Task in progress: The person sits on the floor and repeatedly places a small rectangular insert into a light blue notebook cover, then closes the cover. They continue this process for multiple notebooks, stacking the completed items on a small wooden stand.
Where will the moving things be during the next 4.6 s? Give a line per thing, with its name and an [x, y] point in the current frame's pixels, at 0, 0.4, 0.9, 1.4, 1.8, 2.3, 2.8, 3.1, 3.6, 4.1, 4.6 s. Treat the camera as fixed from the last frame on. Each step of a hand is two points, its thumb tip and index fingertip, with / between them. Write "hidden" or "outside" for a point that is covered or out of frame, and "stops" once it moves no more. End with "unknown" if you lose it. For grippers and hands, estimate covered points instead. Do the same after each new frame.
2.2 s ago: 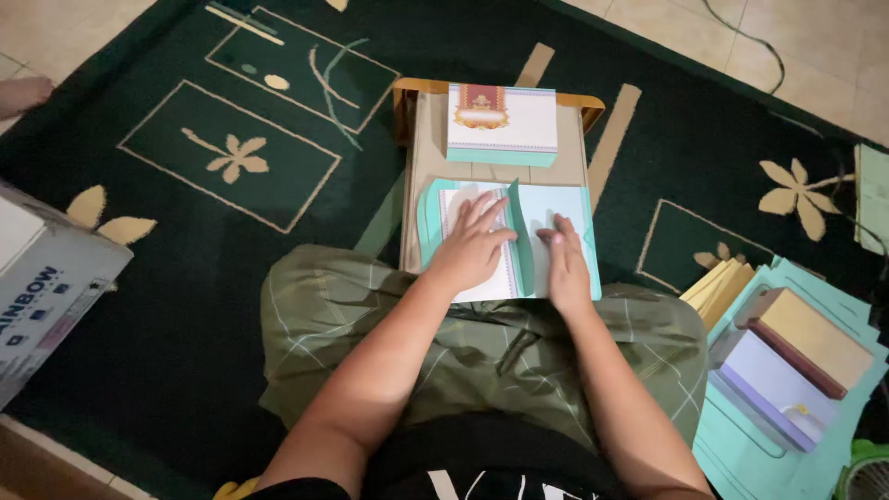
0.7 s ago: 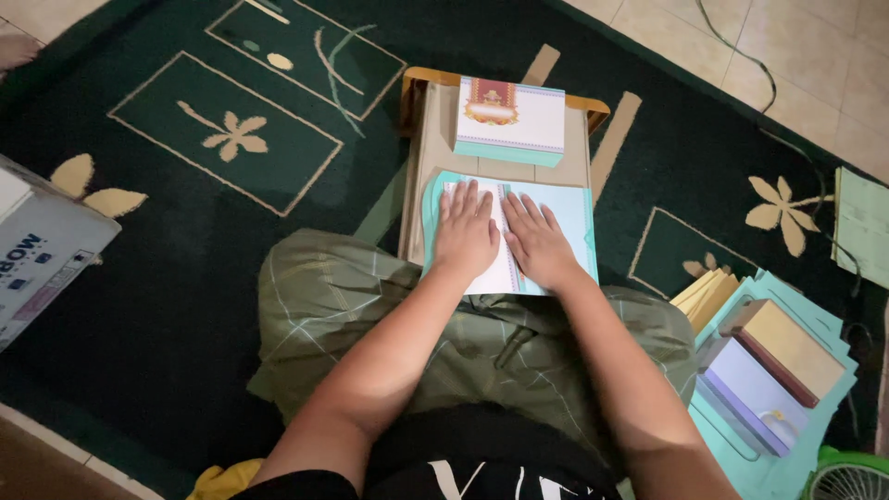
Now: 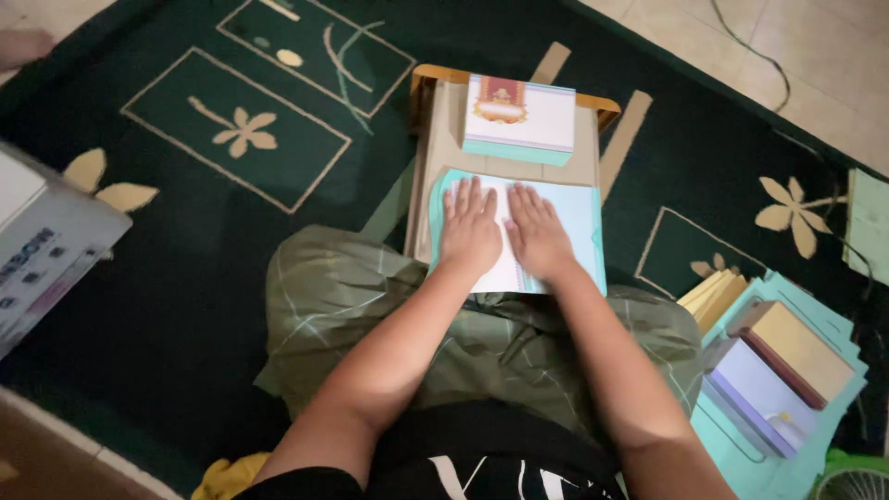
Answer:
white and teal invitation card: [486, 235] [489, 234] [503, 207] [545, 102] [528, 113] stops
white and teal invitation card: [572, 218] [572, 218] [572, 218] [572, 218] [572, 218] [572, 218] [552, 183] [564, 231] [604, 233] [513, 223] [493, 226]
left hand: [495, 223]/[493, 192] [510, 313]/[512, 228] [506, 242]/[516, 237] [513, 113]/[480, 68] [489, 147]/[479, 114] [489, 146]/[478, 122] [545, 232]/[545, 215] [543, 255]/[545, 235] [544, 239]/[542, 236] [514, 221]/[515, 181] [506, 224]/[508, 194]
right hand: [508, 223]/[511, 191] [527, 257]/[535, 221] [576, 243]/[578, 214] [583, 145]/[592, 125] [564, 138]/[596, 120] [546, 153]/[565, 127] [598, 262]/[621, 245] [581, 280]/[605, 265] [564, 279]/[580, 256] [533, 278]/[521, 249] [519, 237]/[527, 204]

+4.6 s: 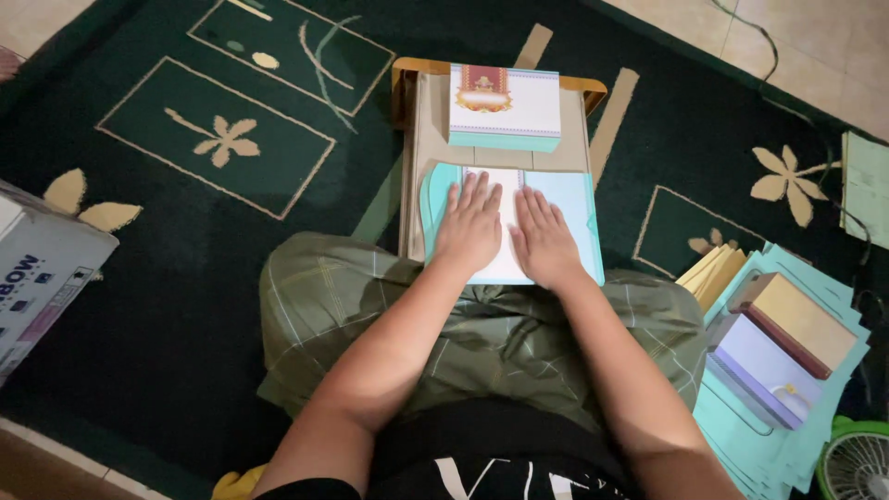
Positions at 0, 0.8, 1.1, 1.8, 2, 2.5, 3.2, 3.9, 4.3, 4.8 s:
white and teal invitation card: [483, 225] [482, 225] [478, 224] [467, 231] [457, 237] [448, 277] [506, 218] [489, 233] stops
left hand: [498, 217]/[498, 187] [502, 217]/[502, 188] [520, 231]/[536, 225] [492, 251]/[529, 208] [498, 253]/[525, 196] [497, 219]/[492, 210] [487, 179]/[485, 187] [503, 228]/[504, 183] [509, 232]/[505, 199] [509, 237]/[503, 197]
right hand: [512, 230]/[518, 196] [520, 235]/[530, 197] [609, 221]/[610, 197] [615, 220]/[610, 203] [613, 221]/[608, 203] [611, 220]/[602, 205] [605, 216]/[590, 207] [534, 260]/[521, 241] [514, 223]/[509, 191] [531, 253]/[519, 219]

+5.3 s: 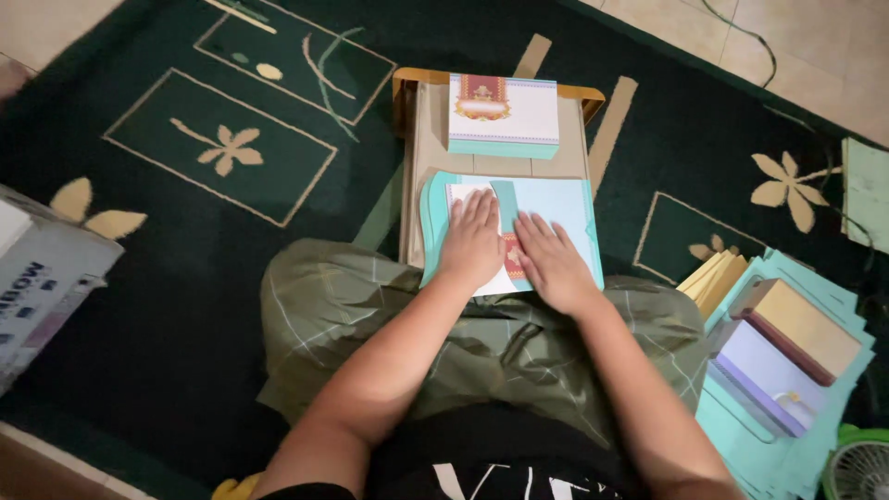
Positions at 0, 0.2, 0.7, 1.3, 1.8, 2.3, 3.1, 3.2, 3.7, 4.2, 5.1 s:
white and teal invitation card: [486, 237] [490, 234] [496, 235] [495, 235] [496, 234] [484, 236] [480, 236] [485, 236] [488, 237] [488, 230] [520, 131]
left hand: [499, 237]/[496, 202] [494, 228]/[498, 217] [505, 244]/[525, 236] [502, 241]/[526, 245] [507, 237]/[520, 241] [510, 231]/[500, 191] [487, 220]/[470, 188] [487, 221]/[471, 189] [500, 241]/[475, 200] [479, 276]/[483, 256] [467, 162]/[446, 124]
right hand: [521, 260]/[515, 223] [538, 255]/[540, 216] [566, 238]/[549, 229] [600, 231]/[570, 221] [596, 230]/[570, 224] [528, 263]/[517, 245] [523, 268]/[512, 231] [514, 248]/[505, 213] [518, 265]/[513, 228] [496, 206]/[500, 175] [570, 175]/[576, 157]

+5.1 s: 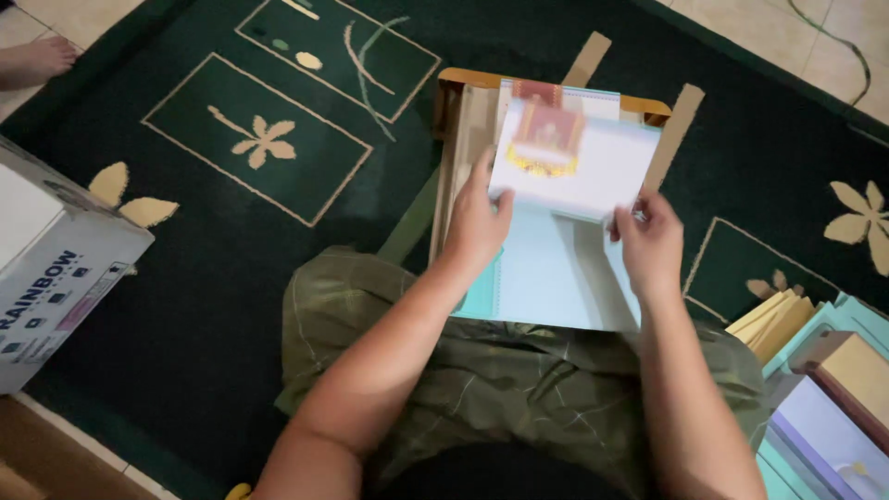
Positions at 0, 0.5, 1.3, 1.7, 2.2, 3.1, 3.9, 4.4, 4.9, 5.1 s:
white and teal invitation card: [572, 160] [561, 118] stops
white and teal invitation card: [549, 271] [549, 271] [552, 261] [539, 251] [549, 248] [525, 247] [524, 252] [523, 252] [509, 252] [493, 255]
left hand: [510, 193]/[490, 149] [529, 158]/[509, 128] [573, 252]/[573, 228] [581, 294]/[579, 264] [587, 279]/[579, 271] [534, 248]/[516, 180] [533, 248]/[530, 213] [529, 248]/[530, 214] [538, 303]/[567, 273] [555, 287]/[559, 271]
right hand: [623, 209]/[632, 190] [615, 150]/[629, 129] [638, 263]/[659, 239] [619, 308]/[648, 290] [604, 326]/[616, 289] [565, 315]/[563, 290] [555, 275]/[565, 237] [555, 255]/[568, 216] [630, 283]/[670, 251] [636, 287]/[664, 255]

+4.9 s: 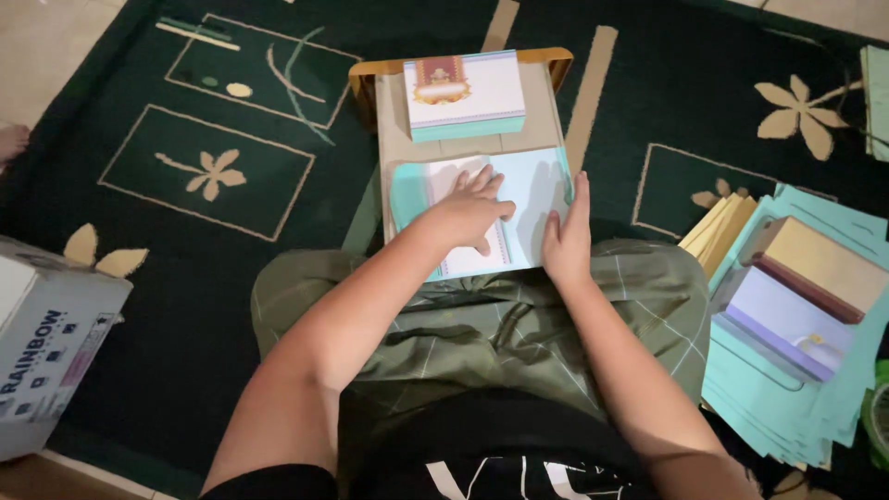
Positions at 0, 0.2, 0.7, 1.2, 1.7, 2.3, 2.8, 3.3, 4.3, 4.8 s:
left hand: [484, 255]/[503, 221] [492, 235]/[491, 220] [425, 190]/[407, 160] [458, 202]/[444, 163] [467, 212]/[455, 177] [467, 210]/[453, 175] [451, 206]/[446, 178] [463, 213]/[469, 195] [472, 217]/[478, 191] [459, 209]/[444, 176]
right hand: [556, 215]/[581, 176] [562, 217]/[578, 181] [513, 229]/[517, 204] [495, 249]/[481, 232] [482, 192]/[458, 165] [497, 221]/[474, 193] [511, 254]/[486, 224] [552, 186]/[539, 170] [495, 231]/[491, 228] [471, 200]/[455, 172]

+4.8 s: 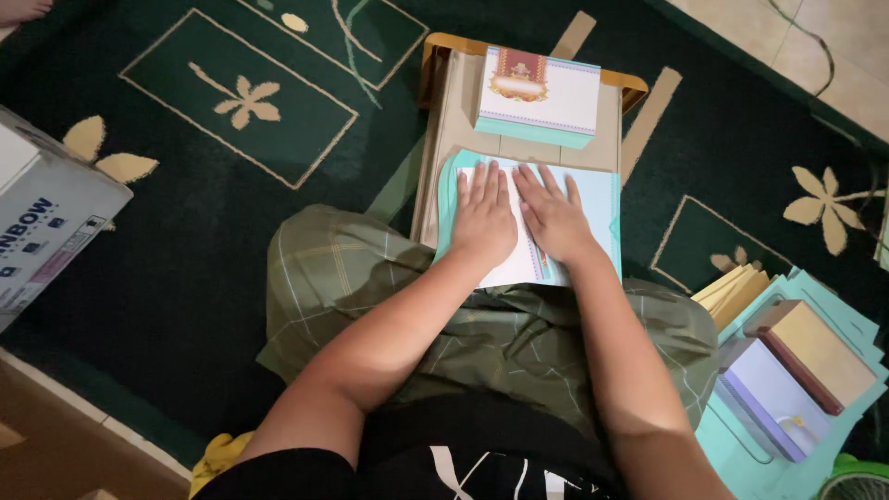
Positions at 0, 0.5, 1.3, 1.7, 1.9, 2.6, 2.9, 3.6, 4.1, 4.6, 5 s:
white and teal invitation card: [506, 226] [497, 221] [564, 157] [560, 57] [549, 81] stops
left hand: [509, 211]/[502, 174] [525, 280]/[525, 217] [507, 159]/[506, 147] [525, 80]/[505, 45] [523, 116]/[505, 75] [513, 120]/[500, 92] [510, 119]/[497, 95] [535, 170]/[535, 146] [568, 271]/[568, 219] [564, 294]/[569, 222] [562, 290]/[567, 219]
right hand: [525, 206]/[515, 173] [539, 275]/[534, 237] [586, 209]/[593, 188] [604, 103]/[628, 72] [592, 116]/[616, 97] [566, 133]/[605, 100] [569, 131]/[597, 102] [632, 184]/[637, 172] [592, 264]/[622, 249] [599, 258]/[627, 241] [599, 256]/[626, 240]

